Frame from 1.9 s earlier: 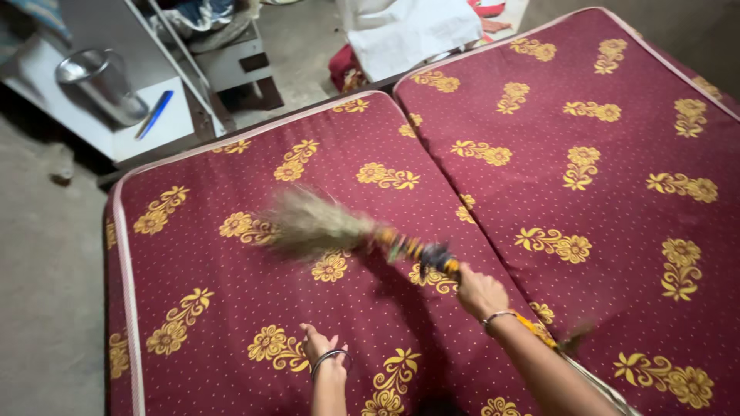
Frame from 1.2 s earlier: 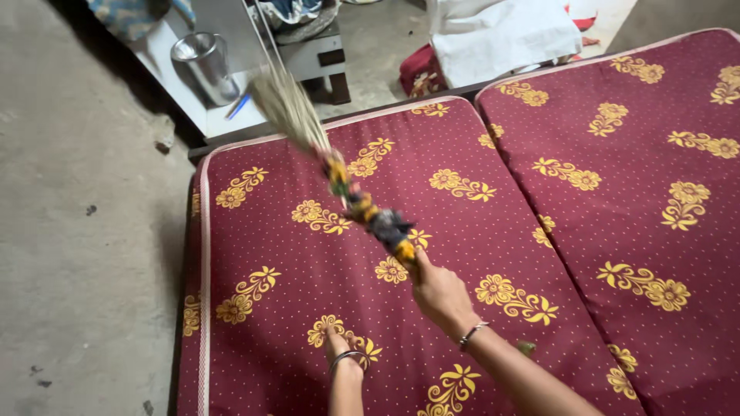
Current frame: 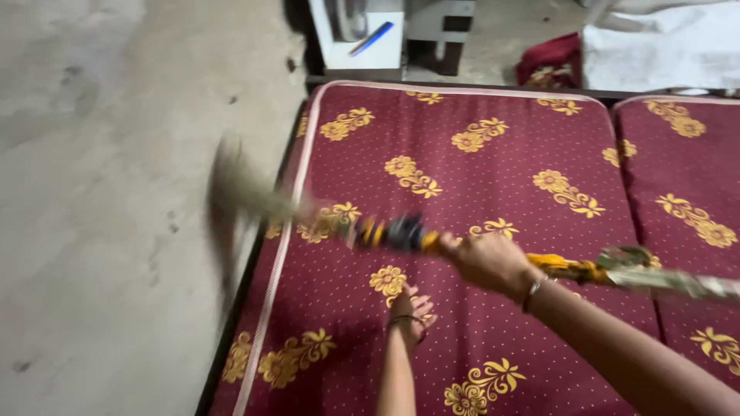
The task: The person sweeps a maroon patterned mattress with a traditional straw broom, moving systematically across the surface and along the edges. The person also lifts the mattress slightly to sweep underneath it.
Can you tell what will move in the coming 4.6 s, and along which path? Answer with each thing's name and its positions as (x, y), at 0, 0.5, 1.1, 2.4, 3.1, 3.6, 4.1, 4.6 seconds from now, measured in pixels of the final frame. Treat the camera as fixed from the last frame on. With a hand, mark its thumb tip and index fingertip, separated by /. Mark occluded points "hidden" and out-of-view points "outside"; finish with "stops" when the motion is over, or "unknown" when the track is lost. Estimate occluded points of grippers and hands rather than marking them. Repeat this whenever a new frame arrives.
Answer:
straw broom with cloth-wrapped handle: (405, 235) (356, 176) (277, 139) (384, 125) (400, 213) (472, 207) (461, 238) (525, 324)
left hand: (407, 286)/(417, 290) (344, 286)/(351, 284) (264, 277)/(271, 273) (274, 257)/(258, 248) (321, 264)/(315, 253) (314, 266)/(307, 262) (365, 261)/(360, 256) (501, 273)/(495, 267)
right hand: (461, 251)/(458, 243) (411, 187)/(406, 181) (306, 129)/(315, 124) (431, 132)/(413, 113) (399, 243)/(399, 247) (455, 221)/(459, 227) (473, 255)/(478, 251) (553, 370)/(558, 360)

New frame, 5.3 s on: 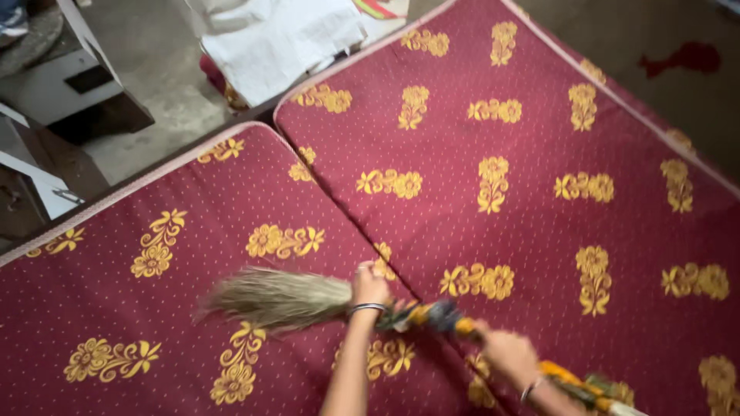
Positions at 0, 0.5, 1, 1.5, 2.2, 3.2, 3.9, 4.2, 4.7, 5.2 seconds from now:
straw broom with cloth-wrapped handle: (439, 315) (466, 273) (518, 285) (506, 297) (609, 309) outside (611, 258) (563, 242) (595, 261) (683, 274)
left hand: (375, 271)/(370, 263) (378, 272)/(367, 262) (401, 278)/(385, 270) (449, 286)/(425, 274) (515, 311)/(478, 280) (624, 259)/(597, 246) (548, 195)/(535, 190) (514, 169)/(506, 168) (528, 170)/(522, 172) (629, 192)/(596, 199)
right hand: (480, 345)/(481, 324) (497, 292)/(495, 288) (545, 307)/(547, 302) (554, 327)/(551, 321) (652, 338)/(650, 346) (735, 366)/(738, 363) (614, 288)/(616, 294) (586, 272)/(585, 268) (632, 291)/(629, 291) (703, 303)/(705, 299)

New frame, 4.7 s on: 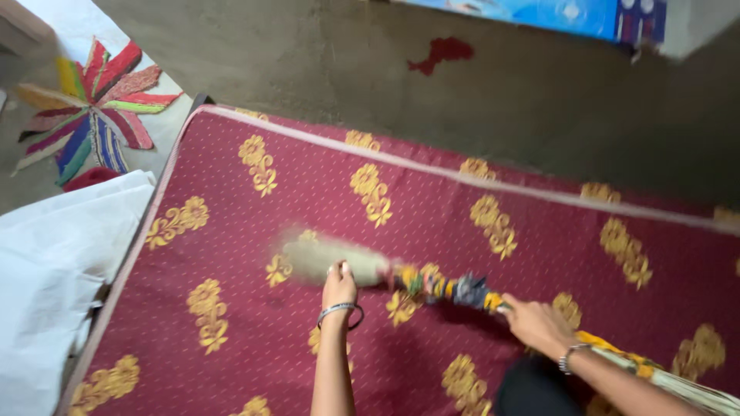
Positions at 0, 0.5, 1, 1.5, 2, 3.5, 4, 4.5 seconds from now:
straw broom with cloth-wrapped handle: (468, 291) (538, 249) (490, 229) (524, 247) (532, 278) (374, 177) (389, 200) (452, 227)
maroon floral mattress: (428, 335) (428, 335) (428, 335) (428, 335) (428, 335) (428, 335) (428, 335) (349, 250)
left hand: (346, 264)/(344, 260) (448, 194)/(429, 212) (413, 177)/(411, 189) (327, 202)/(321, 216) (314, 151)/(330, 156) (213, 193)/(234, 207) (235, 175)/(257, 184) (264, 131)/(284, 136)
right hand: (513, 309)/(512, 300) (569, 275)/(568, 259) (434, 213)/(438, 182) (480, 208)/(491, 201) (496, 247)/(508, 236) (318, 151)/(332, 143) (334, 167)/(348, 152) (400, 195)/(414, 179)

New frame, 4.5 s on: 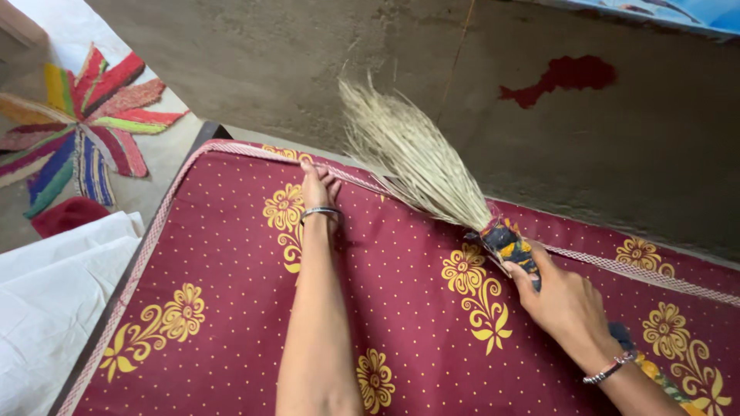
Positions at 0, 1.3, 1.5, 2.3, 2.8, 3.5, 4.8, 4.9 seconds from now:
straw broom with cloth-wrapped handle: (610, 333) (520, 313) (648, 317) outside outside outside outside outside
maroon floral mattress: (428, 341) (428, 353) (428, 353) (612, 409) outside outside (654, 382) (636, 380)
left hand: (304, 163)/(326, 166) (290, 220)/(275, 222) (367, 219)/(362, 220) (553, 224)/(565, 242) (606, 246)/(609, 232) (645, 278)/(630, 253) (710, 348)/(684, 288) (702, 349)/(670, 294)
right hand: (513, 270)/(528, 243) (431, 291)/(430, 261) (561, 262)/(577, 247) outside outside outside outside outside

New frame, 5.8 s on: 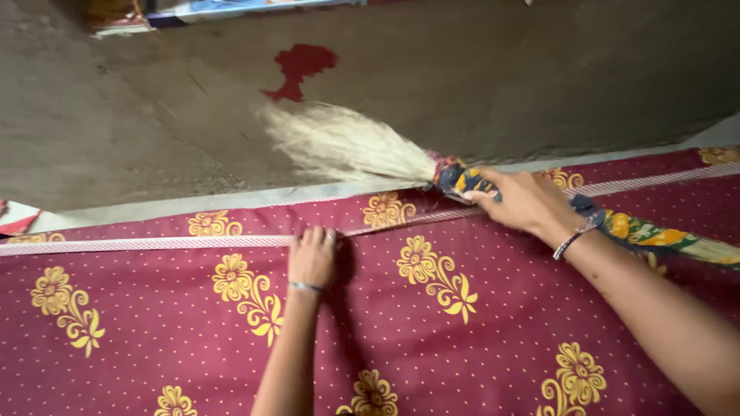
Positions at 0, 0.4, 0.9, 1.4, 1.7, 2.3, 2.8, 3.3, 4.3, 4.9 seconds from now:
straw broom with cloth-wrapped handle: (578, 210) (564, 132) (477, 197) (481, 227) (655, 243) outside outside outside (725, 306) outside
maroon floral mattress: (405, 341) (400, 338) (401, 336) (404, 332) (396, 330) (453, 315) (466, 317) (475, 315) (544, 325) (544, 325)
left hand: (335, 241)/(328, 228) (348, 265)/(332, 245) (346, 268)/(334, 243) (302, 261)/(286, 244) (361, 243)/(330, 219) (509, 207)/(487, 185) (558, 229)/(530, 200) (559, 236)/(530, 208) (593, 244)/(562, 201) (581, 266)/(544, 213)
right hand: (472, 197)/(476, 171) (460, 165)/(457, 143) (384, 188)/(390, 166) (396, 244)/(398, 232) (589, 234)/(609, 238) (689, 240)/(707, 224) (670, 264)/(682, 240) outside (654, 243)/(662, 222) outside

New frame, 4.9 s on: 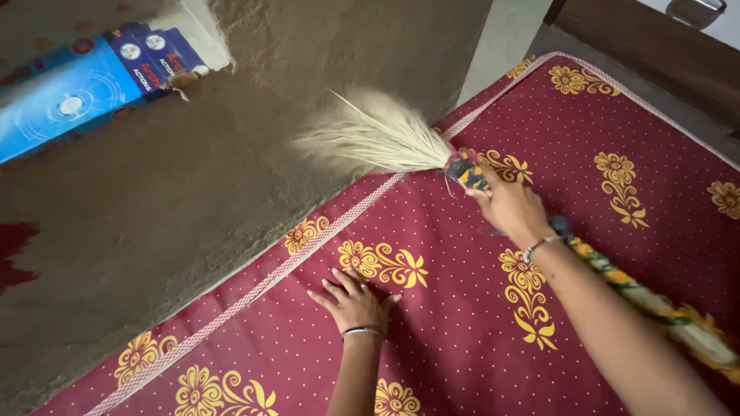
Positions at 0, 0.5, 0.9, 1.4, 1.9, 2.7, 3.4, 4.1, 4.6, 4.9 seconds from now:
straw broom with cloth-wrapped handle: (555, 231) (618, 252) (650, 261) (522, 294) (563, 274) (540, 218) (423, 287) (380, 313) (499, 248) (566, 261)
left hand: (398, 298)/(346, 267) (397, 298)/(346, 270) (396, 295)/(343, 266) (395, 293)/(342, 264) (392, 290)/(350, 261) (385, 329)/(339, 302) (361, 333)/(315, 312) (314, 357)/(267, 335) (294, 384)/(243, 370) (316, 380)/(262, 352)
right hand: (488, 193)/(493, 173) (550, 228)/(566, 236) (596, 214)/(615, 199) (445, 262)/(445, 234) (568, 293)/(604, 281) (556, 261)/(556, 244) (470, 331)/(459, 303) (423, 356)/(413, 319) (537, 294)/(542, 288) (569, 318)/(574, 309)

